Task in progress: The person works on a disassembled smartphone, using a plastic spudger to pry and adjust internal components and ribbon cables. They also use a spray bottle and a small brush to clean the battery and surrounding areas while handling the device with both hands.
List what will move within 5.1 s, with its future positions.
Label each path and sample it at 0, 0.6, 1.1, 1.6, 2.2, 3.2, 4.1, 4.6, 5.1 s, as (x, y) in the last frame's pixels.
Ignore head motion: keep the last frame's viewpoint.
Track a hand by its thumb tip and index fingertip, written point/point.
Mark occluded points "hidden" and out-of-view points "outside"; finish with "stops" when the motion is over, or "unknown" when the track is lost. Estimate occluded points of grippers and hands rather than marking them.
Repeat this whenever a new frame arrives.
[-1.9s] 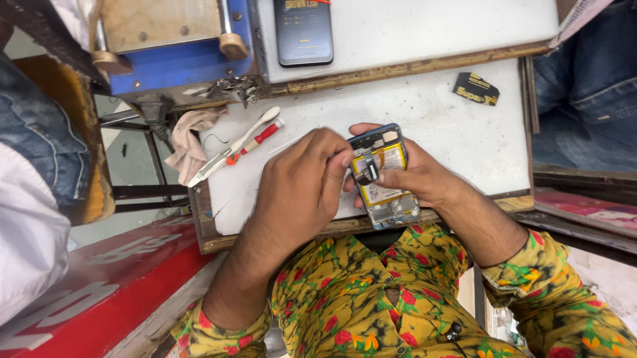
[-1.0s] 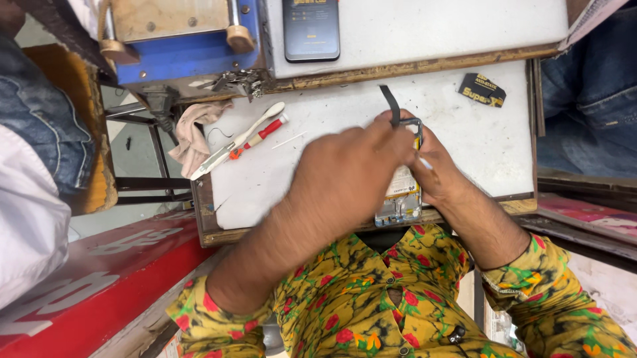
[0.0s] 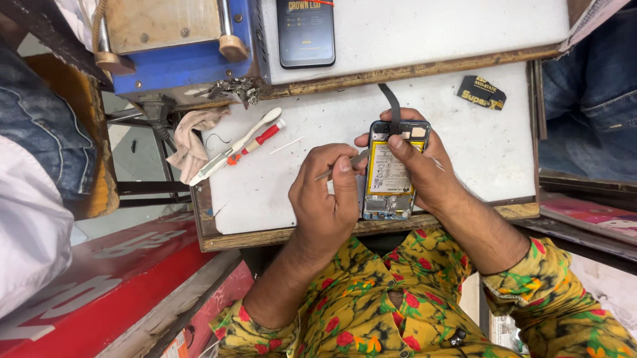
thin flat gray pry tool: (343, 166) (348, 190) hidden hidden (352, 137) (354, 111) (359, 130) (350, 121) (343, 114)
left hand: (345, 158)/(348, 150) (367, 164)/(363, 152) (372, 160)/(382, 152) (373, 128)/(366, 122) (342, 125)/(339, 125) (359, 103)/(354, 104) (347, 117)/(352, 117) (367, 161)/(368, 157) (353, 109)/(348, 116)
right hand: (394, 136)/(384, 117) (394, 138)/(383, 119) (380, 140)/(374, 122) (371, 144)/(369, 131) (394, 136)/(380, 119) (381, 147)/(367, 132) (400, 135)/(379, 118) (389, 146)/(374, 129) (376, 147)/(361, 130)

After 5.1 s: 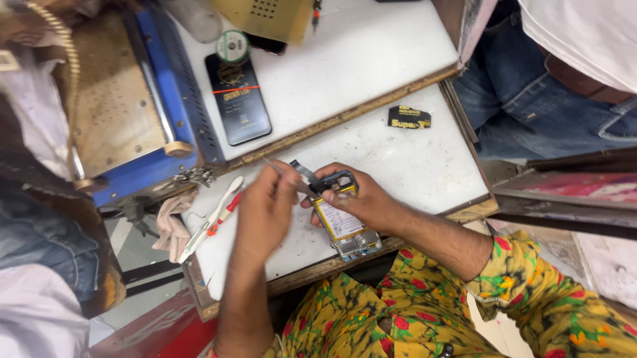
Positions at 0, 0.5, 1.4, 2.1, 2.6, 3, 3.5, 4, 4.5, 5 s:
thin flat gray pry tool: (289, 179) (289, 178) (288, 200) (240, 242) (259, 216) (273, 196) (290, 174) (294, 171) (303, 172) (312, 172)
left hand: (295, 173)/(295, 179) (291, 175)/(294, 179) (298, 199)/(296, 202) (232, 247)/(239, 234) (304, 221)/(302, 215) (312, 217)/(315, 206) (295, 169)/(297, 173) (297, 163)/(299, 170) (311, 200)/(311, 196) (308, 165)/(308, 170)
right hand: (327, 197)/(315, 184) (323, 197)/(311, 182) (326, 191)/(315, 180) (324, 191)/(320, 171) (333, 178)/(324, 166) (327, 186)/(321, 174) (321, 195)/(314, 186) (320, 195)/(311, 182) (329, 184)/(318, 176) (332, 179)/(319, 174)

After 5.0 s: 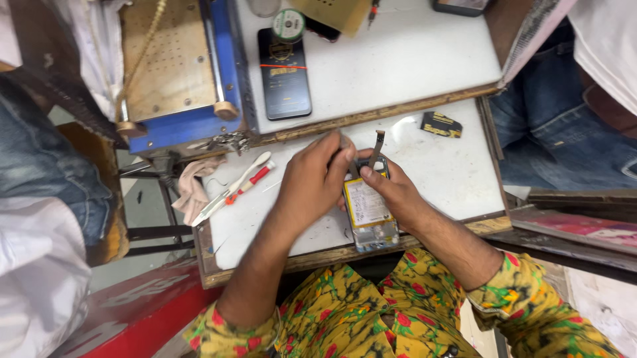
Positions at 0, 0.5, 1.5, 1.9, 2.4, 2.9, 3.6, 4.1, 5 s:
opened blue smartphone with exposed battery: (369, 205) (370, 214) (365, 212) (367, 213) (369, 211) (365, 210) (366, 208) (367, 207) (363, 220)
thin flat gray pry tool: (349, 159) (348, 151) hidden hidden (315, 188) (308, 221) (322, 220) (317, 217) (319, 174)
left hand: (347, 151)/(345, 156) (354, 148)/(352, 149) (335, 172)/(330, 173) (340, 187)/(338, 188) (310, 186)/(312, 183) (317, 216)/(312, 208) (331, 212)/(321, 208) (328, 208)/(323, 200) (326, 174)/(324, 169)
right hand: (364, 170)/(348, 164) (369, 168)/(346, 172) (372, 170)/(339, 176) (373, 167)/(343, 172) (390, 155)/(351, 164) (396, 164)/(357, 166) (397, 171)/(360, 168) (398, 167)/(360, 166) (383, 179)/(346, 188)

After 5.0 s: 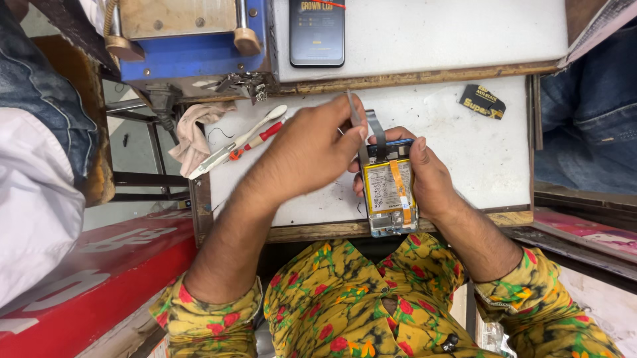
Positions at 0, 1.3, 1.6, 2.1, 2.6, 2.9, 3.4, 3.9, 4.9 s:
opened blue smartphone with exposed battery: (389, 188) (398, 187) (394, 188) (391, 196) (407, 177) (413, 160) (421, 147) (424, 146) (429, 142)
thin flat gray pry tool: (357, 127) (344, 206) (347, 169) (350, 120) (389, 159) (395, 161) (415, 159) (459, 139) (394, 199)
left hand: (366, 128)/(364, 122) (359, 190)/(358, 183) (359, 198)/(368, 181) (362, 132)/(363, 136) (390, 169)/(390, 155) (391, 166)/(393, 154) (401, 154)/(401, 137) (444, 154)/(450, 128) (411, 182)/(408, 172)
right hand: (425, 145)/(375, 149) (441, 133)/(390, 135) (437, 139)/(385, 139) (426, 145)/(373, 153) (457, 155)/(413, 140) (444, 143)/(411, 128) (405, 166)/(426, 120) (421, 155)/(442, 122) (440, 146)/(442, 126)

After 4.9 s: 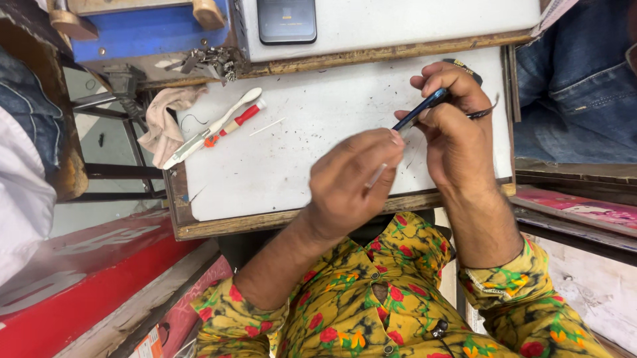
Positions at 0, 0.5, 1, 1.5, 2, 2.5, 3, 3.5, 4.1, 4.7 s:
opened blue smartphone with exposed battery: (416, 112) (411, 111) (408, 112) (395, 110) (374, 120) (386, 139) (406, 157) hidden hidden (397, 111)
thin flat gray pry tool: (380, 171) (380, 155) (391, 133) (394, 123) (351, 96) (381, 98) (414, 100) (449, 102) hidden hidden
left hand: (398, 153)/(394, 141) (393, 144)/(380, 143) (394, 148)/(385, 149) (383, 167)/(386, 155) (359, 111)/(351, 89) (375, 124)/(368, 106) (388, 143)/(393, 121) (430, 134)/(437, 102) (422, 113)/(423, 101) (376, 130)/(368, 117)
right hand: (427, 116)/(429, 95) (413, 110)/(413, 80) (406, 111)/(416, 79) (400, 118)/(403, 80) (366, 123)/(367, 87) (360, 132)/(366, 122) (370, 140)/(390, 138) (394, 130)/(405, 114) (423, 106)/(426, 89) (411, 90)/(405, 84)

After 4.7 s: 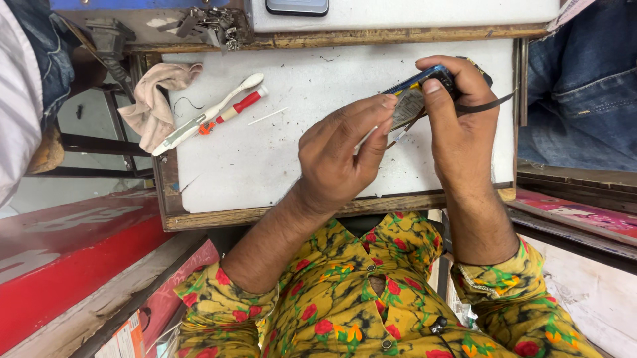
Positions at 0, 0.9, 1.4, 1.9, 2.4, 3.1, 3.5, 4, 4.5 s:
opened blue smartphone with exposed battery: (410, 101) (414, 93) (397, 104) (387, 105) (391, 100) (394, 107) (414, 106) hidden hidden
thin flat gray pry tool: hidden hidden (357, 153) (372, 130) (389, 105) (392, 61) (413, 48) (491, 59) (498, 58)
left hand: (390, 119)/(386, 105) (403, 109)/(402, 100) (383, 128)/(374, 120) (379, 148)/(372, 145) (375, 156)/(378, 150) (388, 78)/(384, 51) (413, 71)/(404, 42) (459, 100)/(461, 63) (470, 84)/(474, 53)
right hand: (427, 81)/(421, 74) (415, 95)/(426, 74) (403, 97)/(410, 75) (399, 96)/(409, 64) (396, 98)/(402, 72) (386, 117)/(386, 85) (384, 115)/(397, 92) (403, 102)/(420, 75) (423, 85)/(426, 79)

